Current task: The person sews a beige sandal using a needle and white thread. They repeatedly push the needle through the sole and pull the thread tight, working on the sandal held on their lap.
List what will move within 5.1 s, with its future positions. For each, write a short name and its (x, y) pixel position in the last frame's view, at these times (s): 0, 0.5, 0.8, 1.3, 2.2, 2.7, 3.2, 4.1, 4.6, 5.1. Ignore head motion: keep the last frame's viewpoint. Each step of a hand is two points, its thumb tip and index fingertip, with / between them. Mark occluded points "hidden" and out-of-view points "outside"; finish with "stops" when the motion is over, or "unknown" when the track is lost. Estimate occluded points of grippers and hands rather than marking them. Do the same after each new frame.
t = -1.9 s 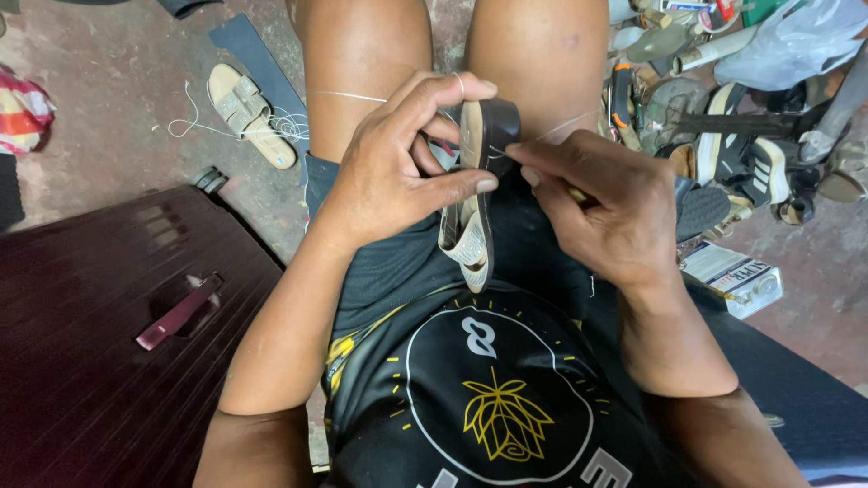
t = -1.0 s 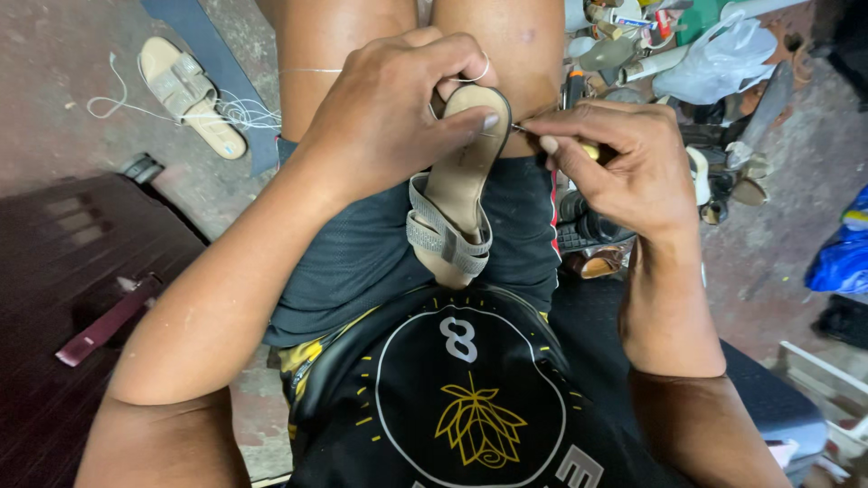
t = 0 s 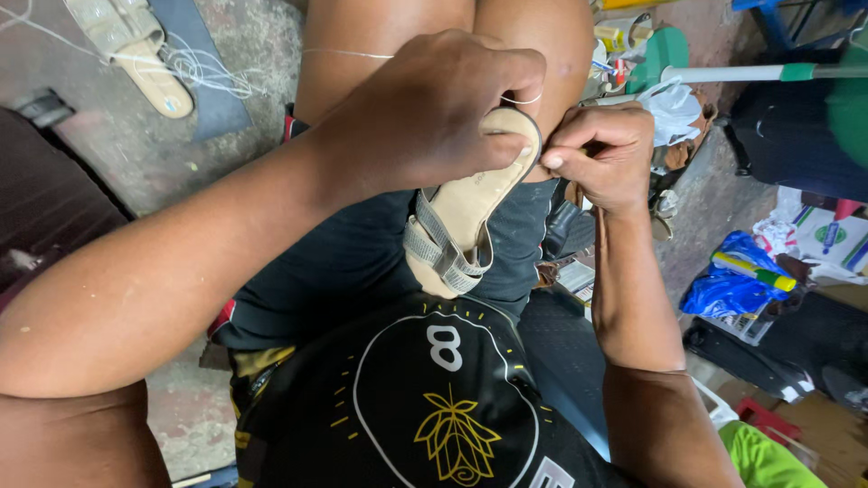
beige sandal with dark sole: (464, 203) (461, 198) (466, 198) (466, 196) (469, 196) (470, 195) (483, 197) (467, 181) (477, 185) (474, 177)
yellow-handled sewing awl: (580, 149) (571, 145) (570, 147) (569, 147) (563, 149) (566, 148) (578, 143) (573, 132) (564, 132) (548, 127)
white thread: (366, 56) (360, 53) (365, 54) (366, 54) (366, 57) (369, 57) (399, 99) (464, 120) (403, 87) (378, 84)
left hand: (517, 144)/(509, 103) (509, 141)/(499, 96) (507, 139)/(498, 93) (512, 137)/(506, 96) (513, 135)/(513, 98) (516, 135)/(506, 100) (311, 102)/(304, 78) (442, 104)/(456, 89) (478, 125)/(491, 104) (481, 124)/(471, 111)
right hand: (524, 141)/(542, 143) (536, 149)/(553, 149) (536, 150)/(553, 150) (528, 152)/(548, 149) (525, 154)/(537, 150) (537, 152)/(545, 153) (563, 146)/(556, 145) (539, 129)/(541, 125) (529, 129)/(540, 126) (507, 131)/(547, 122)

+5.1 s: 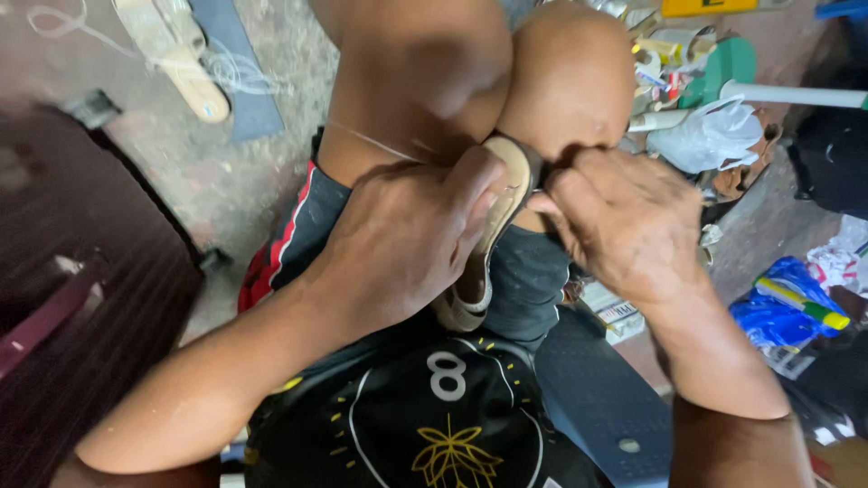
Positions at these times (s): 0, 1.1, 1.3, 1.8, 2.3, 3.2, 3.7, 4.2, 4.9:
beige sandal with dark sole: (486, 237) (501, 221) (524, 241) (515, 288) (515, 288) (559, 264) (557, 253) (497, 251) (475, 235)
yellow-handled sewing awl: (570, 198) (641, 183) (630, 224) (569, 262) (640, 274) (642, 246) (643, 229) (571, 218) (562, 208)
white thread: (387, 146) (562, 190) (572, 202) (581, 221) (590, 258) (594, 210) (597, 209) (506, 192) (356, 136)
left hand: (492, 198)/(482, 185) (533, 216)/(519, 126) (557, 247)/(574, 157) (576, 217)/(607, 204) (571, 259)/(641, 197) (590, 258)/(642, 137) (510, 221)/(554, 141) (491, 187)/(497, 183) (265, 95)/(181, 147)
right hand: (524, 197)/(568, 192) (605, 183)/(668, 192) (599, 223)/(659, 222) (539, 266)/(578, 217) (588, 273)/(604, 260) (675, 209)/(682, 182) (627, 248)/(613, 187) (487, 220)/(554, 156) (481, 198)/(542, 149)

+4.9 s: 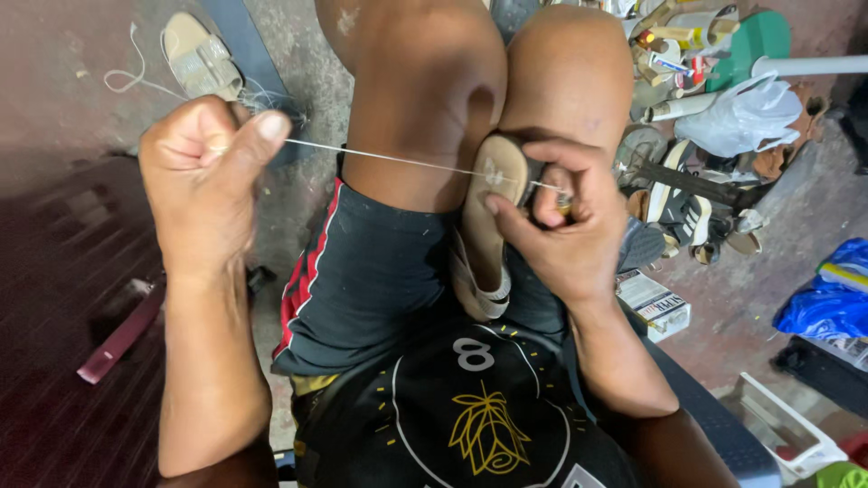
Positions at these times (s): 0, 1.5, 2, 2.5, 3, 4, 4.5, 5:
beige sandal with dark sole: (486, 230) (522, 233) (514, 221) (514, 221) (516, 256) (532, 294) stops
yellow-handled sewing awl: (562, 201) (667, 191) (647, 145) (625, 142) (655, 213) (670, 293) (667, 291) (641, 333)
white thread: (380, 156) (578, 186) (517, 168) (501, 145) (583, 193) (602, 250) (611, 248) (469, 220)
left hand: (307, 131)/(249, 177) (532, 192)/(509, 170) (537, 180)/(475, 168) (457, 124)/(445, 117) (564, 243)/(548, 154) (577, 279)/(576, 223) (593, 281)/(593, 222) (550, 299)/(593, 233)
right hand: (490, 198)/(539, 151) (643, 186)/(642, 193) (634, 147)/(616, 172) (651, 135)/(633, 158) (692, 174)/(669, 177) (700, 255)/(688, 241) (713, 265)/(682, 235) (618, 312)/(613, 292)

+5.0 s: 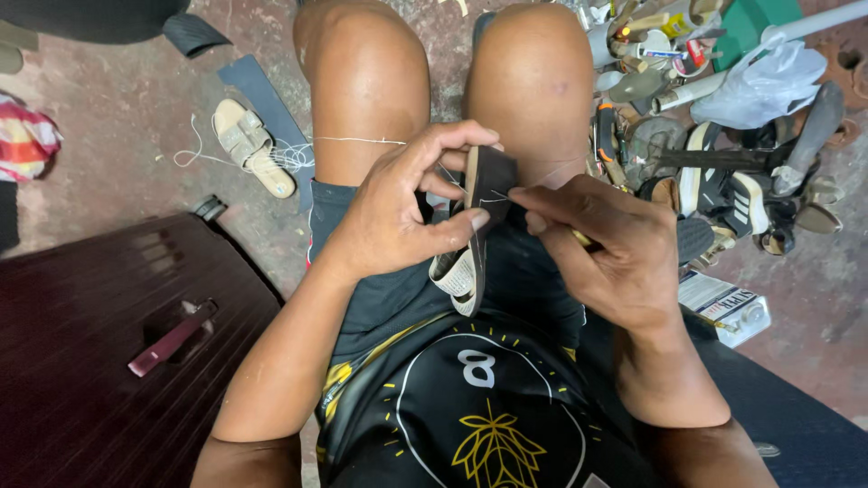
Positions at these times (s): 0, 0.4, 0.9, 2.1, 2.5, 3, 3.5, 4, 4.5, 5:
beige sandal with dark sole: (472, 230) (470, 229) (480, 244) (463, 237) (456, 238) (449, 234) (449, 234) (449, 233) (457, 233) (462, 227)
yellow-handled sewing awl: (570, 230) (570, 227) (596, 236) (585, 189) (584, 178) (556, 168) (554, 163) (544, 159) (555, 159) (559, 156)
white thread: (373, 141) (370, 146) (387, 141) (398, 126) (396, 125) (398, 127) stops
left hand: (479, 218)/(489, 134) (488, 228)/(488, 135) (510, 231)/(513, 149) (490, 179)/(475, 157) (483, 181)/(468, 158) (466, 170)/(447, 143) (468, 166)/(445, 138) (468, 160)/(447, 132) (481, 159)/(462, 127) (483, 154)/(465, 125)
right hand: (546, 217)/(526, 190) (546, 215)/(527, 193) (584, 227)/(560, 199) (563, 188)/(548, 174) (548, 180)/(562, 179) (516, 173)/(538, 173) (516, 172)/(538, 173) (507, 168)/(525, 172) (519, 167)/(534, 172) (524, 166)/(542, 169)

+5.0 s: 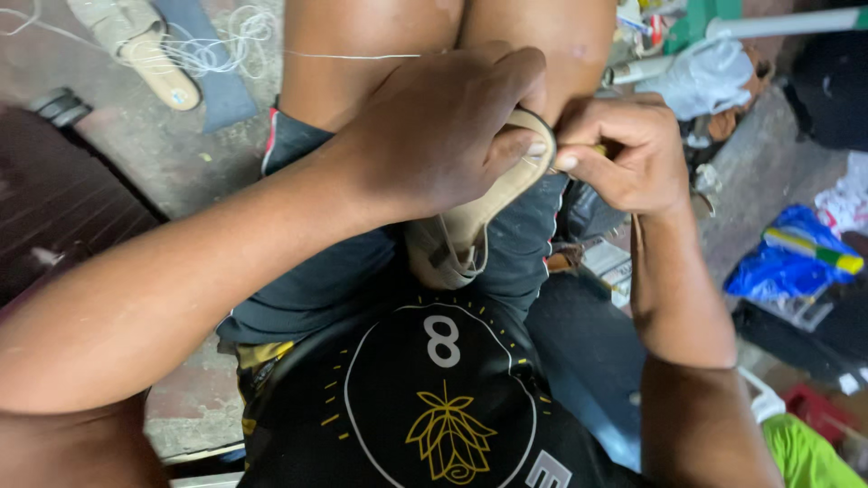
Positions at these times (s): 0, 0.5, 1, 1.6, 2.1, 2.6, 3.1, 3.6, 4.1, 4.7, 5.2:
beige sandal with dark sole: (468, 211) (495, 208) (552, 268) (637, 356) (731, 457) (580, 309) (513, 177) (506, 154) (515, 149) (514, 138) (508, 153)
yellow-handled sewing awl: (594, 149) (623, 157) (641, 221) hidden hidden hidden (618, 161) (584, 131) (574, 128) (570, 112) (579, 110)
white thread: (366, 57) (380, 101) (380, 101) (380, 101) (380, 101) (405, 120) (430, 139) (438, 131) (453, 130) (484, 147) (516, 117)
left hand: (525, 137)/(513, 95) (310, 52)/(307, 16) outside outside outside (705, 366)/(732, 344) (478, 151)/(472, 159) (495, 113)/(508, 101) (503, 115)/(509, 87) (516, 99)/(513, 76) (519, 109)/(502, 94)
right hand: (553, 153)/(568, 158) (585, 168)/(588, 166) (596, 224)/(589, 224) (668, 308)/(644, 303) (785, 436)/(728, 404) (636, 236)/(626, 231) (595, 164)/(591, 153) (557, 134)/(560, 121) (558, 138)/(581, 127) (547, 114)/(583, 107) (530, 128)/(602, 123)

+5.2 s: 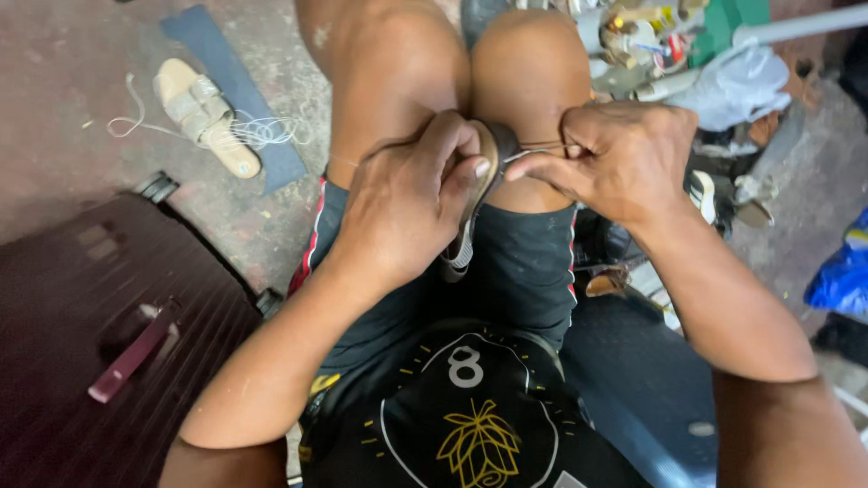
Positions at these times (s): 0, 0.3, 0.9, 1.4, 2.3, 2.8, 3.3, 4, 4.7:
beige sandal with dark sole: (477, 201) (477, 200) (491, 209) (480, 225) (488, 230) (485, 234) (499, 213) (521, 180) (462, 191)
yellow-handled sewing awl: (559, 148) (556, 167) (579, 186) (579, 178) (564, 184) (580, 191) (550, 177) (578, 192) (522, 175)
white thread: (518, 155) (492, 175) (538, 177) (524, 165) (527, 173) (510, 192) (418, 164) (518, 172) (446, 172)
left hand: (484, 159)/(465, 148) (500, 197)/(470, 137) (531, 202)/(534, 153) (505, 157)/(510, 140) (510, 164)/(536, 140) (499, 189)/(538, 143) (534, 207)/(582, 103) (546, 203)/(558, 71) (427, 171)/(412, 181)
right hand: (511, 171)/(586, 157) (546, 164)/(597, 167) (552, 176)/(603, 179) (552, 169)/(597, 170) (560, 198)/(549, 206) (543, 210)/(549, 188) (522, 190)/(539, 165) (601, 175)/(608, 147) (460, 182)/(499, 124)

